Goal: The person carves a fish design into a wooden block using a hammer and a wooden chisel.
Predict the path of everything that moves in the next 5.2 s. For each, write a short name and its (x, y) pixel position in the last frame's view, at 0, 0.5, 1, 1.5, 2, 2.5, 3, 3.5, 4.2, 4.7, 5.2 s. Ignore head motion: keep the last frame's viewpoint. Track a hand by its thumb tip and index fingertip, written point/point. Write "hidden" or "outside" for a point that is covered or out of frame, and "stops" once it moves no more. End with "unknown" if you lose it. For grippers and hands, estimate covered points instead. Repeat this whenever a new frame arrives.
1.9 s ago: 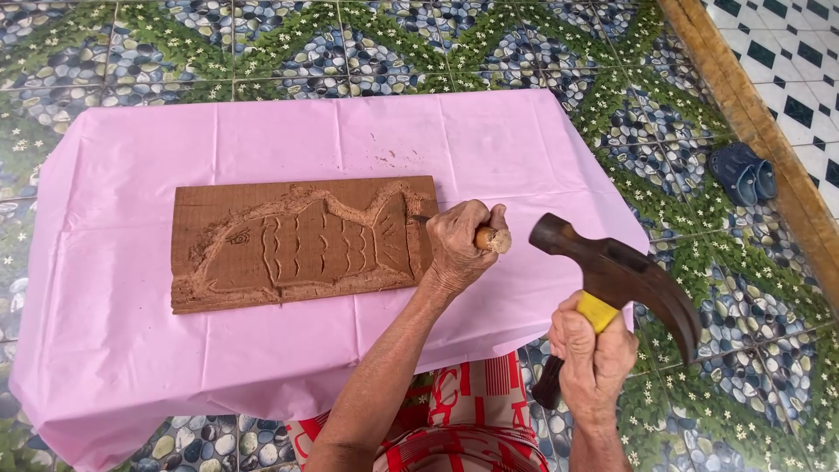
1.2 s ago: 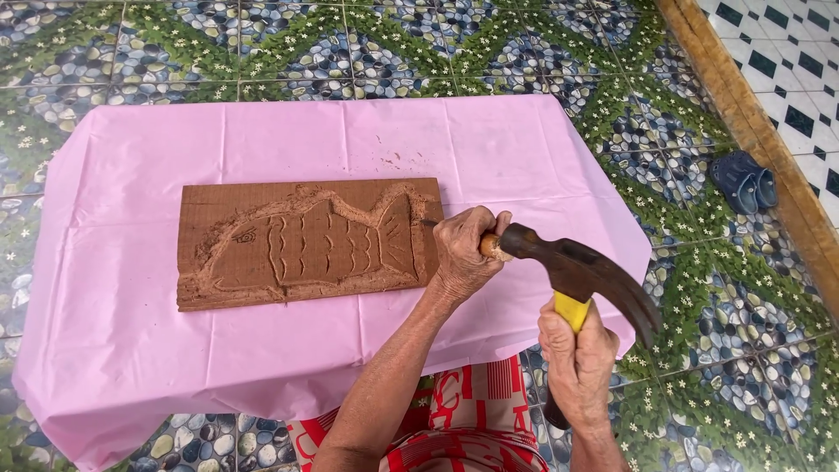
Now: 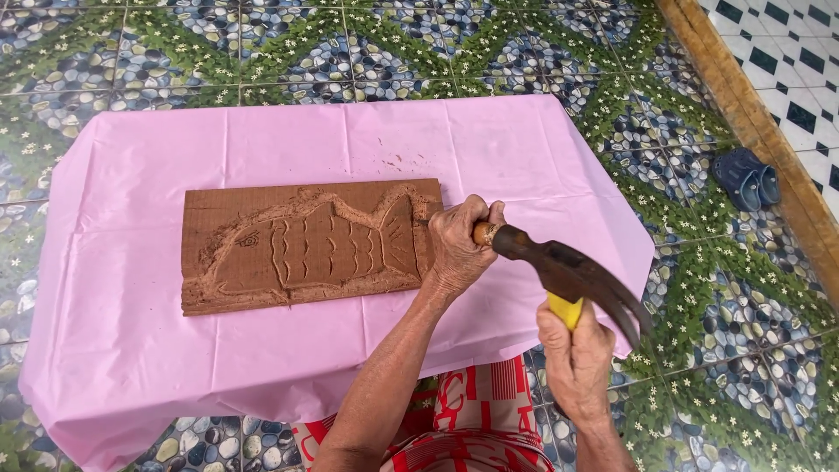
claw hammer with yellow and black handle: (565, 308) (592, 324) (584, 304) (597, 304) (588, 308) (549, 303) (540, 293) (533, 294) (534, 298) (536, 293) (549, 363)
wooden-handled chisel: (468, 229) (475, 237) (475, 237) (388, 226) (371, 227) (352, 206) (367, 190) (404, 167) (417, 194) (384, 211) (441, 262)
left hand: (501, 206)/(481, 231) (505, 215)/(490, 234) (522, 225)/(497, 225) (420, 224)/(429, 214) (412, 234)/(412, 232) (413, 223)/(401, 191) (415, 169)/(406, 168) (450, 153)/(419, 176) (456, 185)/(432, 203) (424, 190)/(402, 208) (467, 260)/(454, 262)
right hand: (546, 315)/(548, 295) (564, 330)/(562, 322) (565, 318)/(556, 311) (581, 312)/(570, 310) (572, 318)/(565, 313) (535, 314)/(529, 313) (527, 304)/(521, 304) (521, 305)/(515, 304) (522, 308)/(514, 307) (528, 303)/(517, 303) (532, 352)/(527, 341)

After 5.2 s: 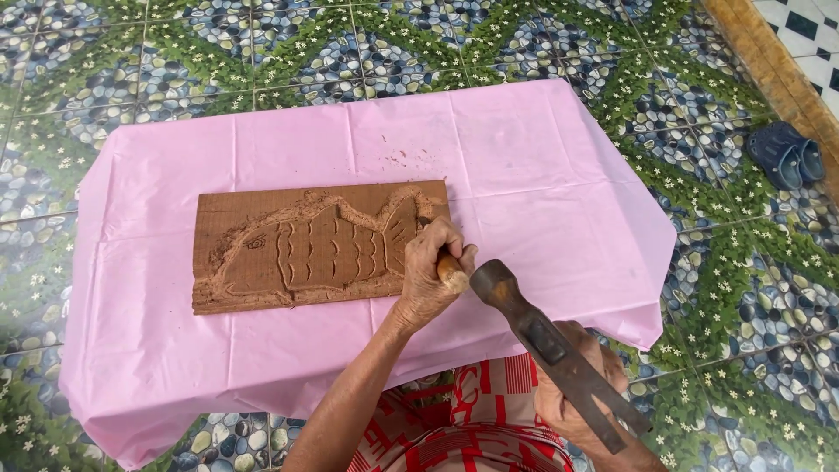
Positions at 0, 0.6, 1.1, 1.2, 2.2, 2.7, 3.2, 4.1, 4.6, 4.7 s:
claw hammer with yellow and black handle: (556, 357) (530, 361) (542, 371) (525, 364) (554, 361) (569, 348) (591, 338) (584, 339) (594, 341) (571, 335)
wooden-handled chisel: (442, 257) (448, 261) (444, 260) (445, 261) (452, 260) (450, 269) (382, 185) (416, 208) (438, 228) (443, 232)
left hand: (469, 254)/(453, 257) (480, 258)/(464, 258) (469, 260)/(454, 261) (475, 262)/(456, 265) (489, 261)/(467, 272) (497, 271)/(467, 283) (419, 168)/(397, 192) (457, 197)/(426, 217) (476, 221)/(446, 239) (481, 224)/(451, 242)
right hand: (538, 346)/(533, 334) (522, 357)/(527, 348) (525, 360)/(537, 346) (523, 355)/(529, 342) (527, 359)/(532, 345) (551, 348)/(564, 325) (570, 339)/(566, 329) (559, 340)/(558, 328) (568, 335)/(566, 317) (551, 330)/(574, 324)

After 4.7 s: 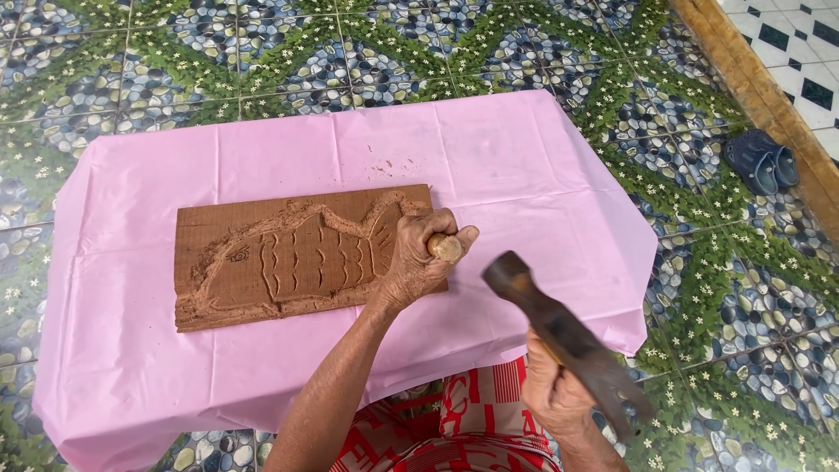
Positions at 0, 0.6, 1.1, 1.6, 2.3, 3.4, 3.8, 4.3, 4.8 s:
claw hammer with yellow and black handle: (561, 346) (560, 345) (572, 374) (538, 359) (565, 369) (465, 385) (465, 378) (530, 394) (570, 328)
wooden-handled chisel: (434, 243) (458, 260) (466, 265) (462, 266) (388, 236) (417, 284) (424, 291) (413, 284) (229, 276)
left hand: (472, 234)/(442, 253) (495, 245)/(477, 268) (497, 259)/(480, 274) (493, 258)/(477, 273) (425, 216)/(400, 243) (448, 267)/(426, 291) (458, 283)/(440, 302) (446, 275)/(426, 291) (269, 260)/(263, 243)
right hand: (541, 341)/(564, 336) (541, 345)/(545, 326) (550, 368)/(549, 356) (520, 371)/(524, 362) (548, 366)/(550, 353) (459, 370)/(466, 356) (460, 372)/(464, 353) (522, 393)/(501, 393) (553, 339)/(546, 332)

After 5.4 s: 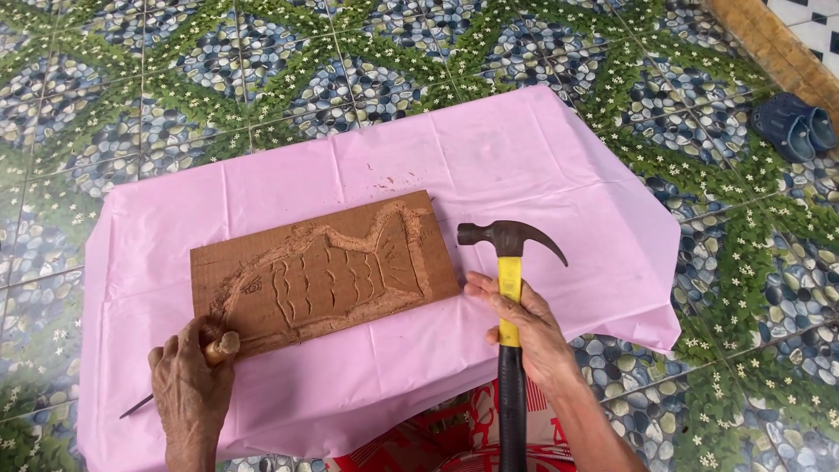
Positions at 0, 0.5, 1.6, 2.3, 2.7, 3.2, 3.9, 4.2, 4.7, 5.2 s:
claw hammer with yellow and black handle: (510, 291) (499, 267) (537, 309) (536, 313) (584, 326) (563, 315) (563, 321) (557, 323) (569, 328) (612, 325)
wooden-handled chisel: (189, 368) (197, 387) (374, 197) (408, 180) (426, 196) (464, 236) (463, 229) (461, 229) (461, 229) (469, 225)
wooden block with fish carving: (325, 278) (324, 284) (316, 294) stops
left hand: (235, 342)/(215, 323) (241, 356)/(221, 346) (421, 182)/(404, 196) (443, 170)/(418, 193) (461, 186)/(445, 201) (498, 211)/(476, 234) (497, 202)/(475, 225) (496, 203)/(477, 225) (491, 202)/(474, 229) (503, 198)/(483, 220)
right hand: (494, 297)/(486, 279) (483, 272)/(479, 263) (529, 327)/(515, 314) (531, 347)/(518, 313) (553, 345)/(553, 310) (536, 337)/(532, 315) (532, 341)/(533, 329) (530, 340)/(529, 332) (536, 345)/(535, 344) (572, 339)/(567, 336)

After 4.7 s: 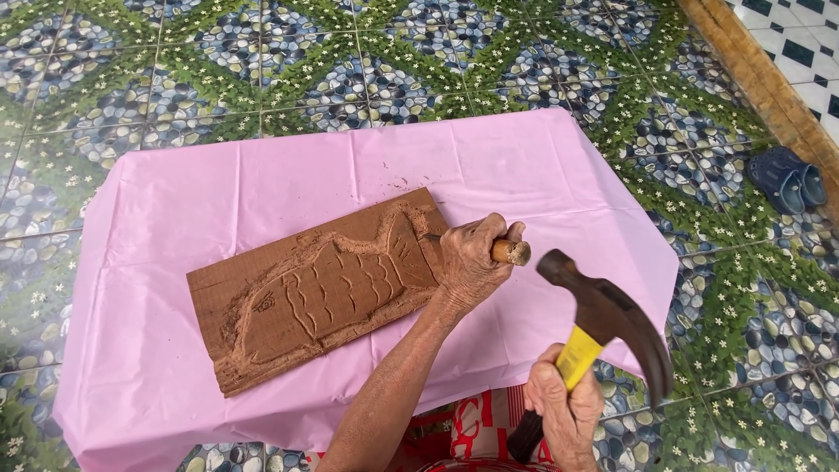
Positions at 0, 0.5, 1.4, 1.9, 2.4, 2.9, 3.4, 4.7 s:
claw hammer with yellow and black handle: (577, 357) (619, 358) (585, 333) (587, 356) (556, 338) (566, 354) (585, 359) (560, 342)
left hand: (514, 223)/(495, 248) (526, 220)/(505, 240) (515, 212)/(494, 238) (515, 216)/(493, 241) (521, 225)/(499, 242) (521, 231)/(499, 247) (531, 236)/(512, 254) (516, 218)/(496, 240)
right hand: (542, 370)/(540, 368) (578, 368)/(573, 364) (550, 351)/(545, 344) (544, 362)/(545, 358) (527, 357)/(527, 343) (534, 366)/(531, 366) (550, 367)/(544, 365) (531, 359)/(529, 354)

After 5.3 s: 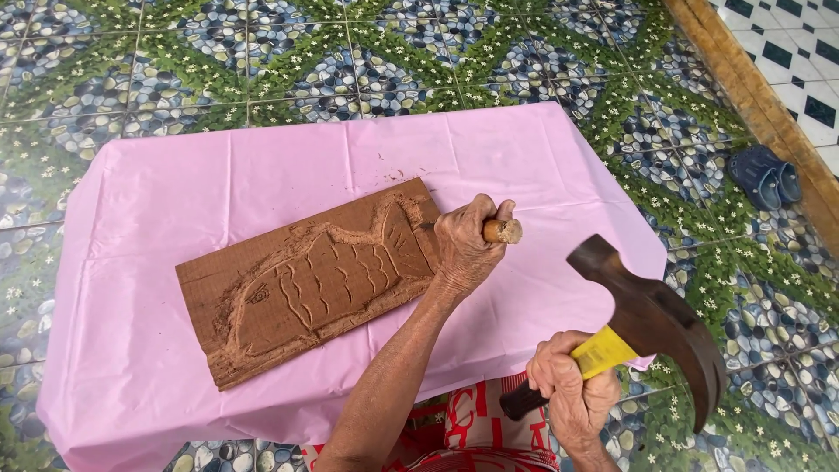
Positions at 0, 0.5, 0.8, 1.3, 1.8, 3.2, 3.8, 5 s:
claw hammer with yellow and black handle: (602, 353) (581, 314) (504, 312) (490, 318) (493, 315) (494, 328) stops
wooden-handled chisel: (473, 229) (437, 198) (385, 175) (408, 188) (356, 192) (432, 187) (430, 197) (407, 191)
left hand: (510, 204)/(486, 231) (470, 181)/(451, 201) (420, 170)/(406, 168) (414, 143)/(423, 170) (410, 178)/(394, 172) (472, 183)/(433, 204) (467, 193)/(431, 213) (445, 182)/(417, 203)
right hand: (556, 355)/(550, 355) (556, 342)/(546, 323) (503, 342)/(487, 319) (488, 346)/(477, 329) (490, 341)/(477, 330) (491, 354)/(480, 340) stops

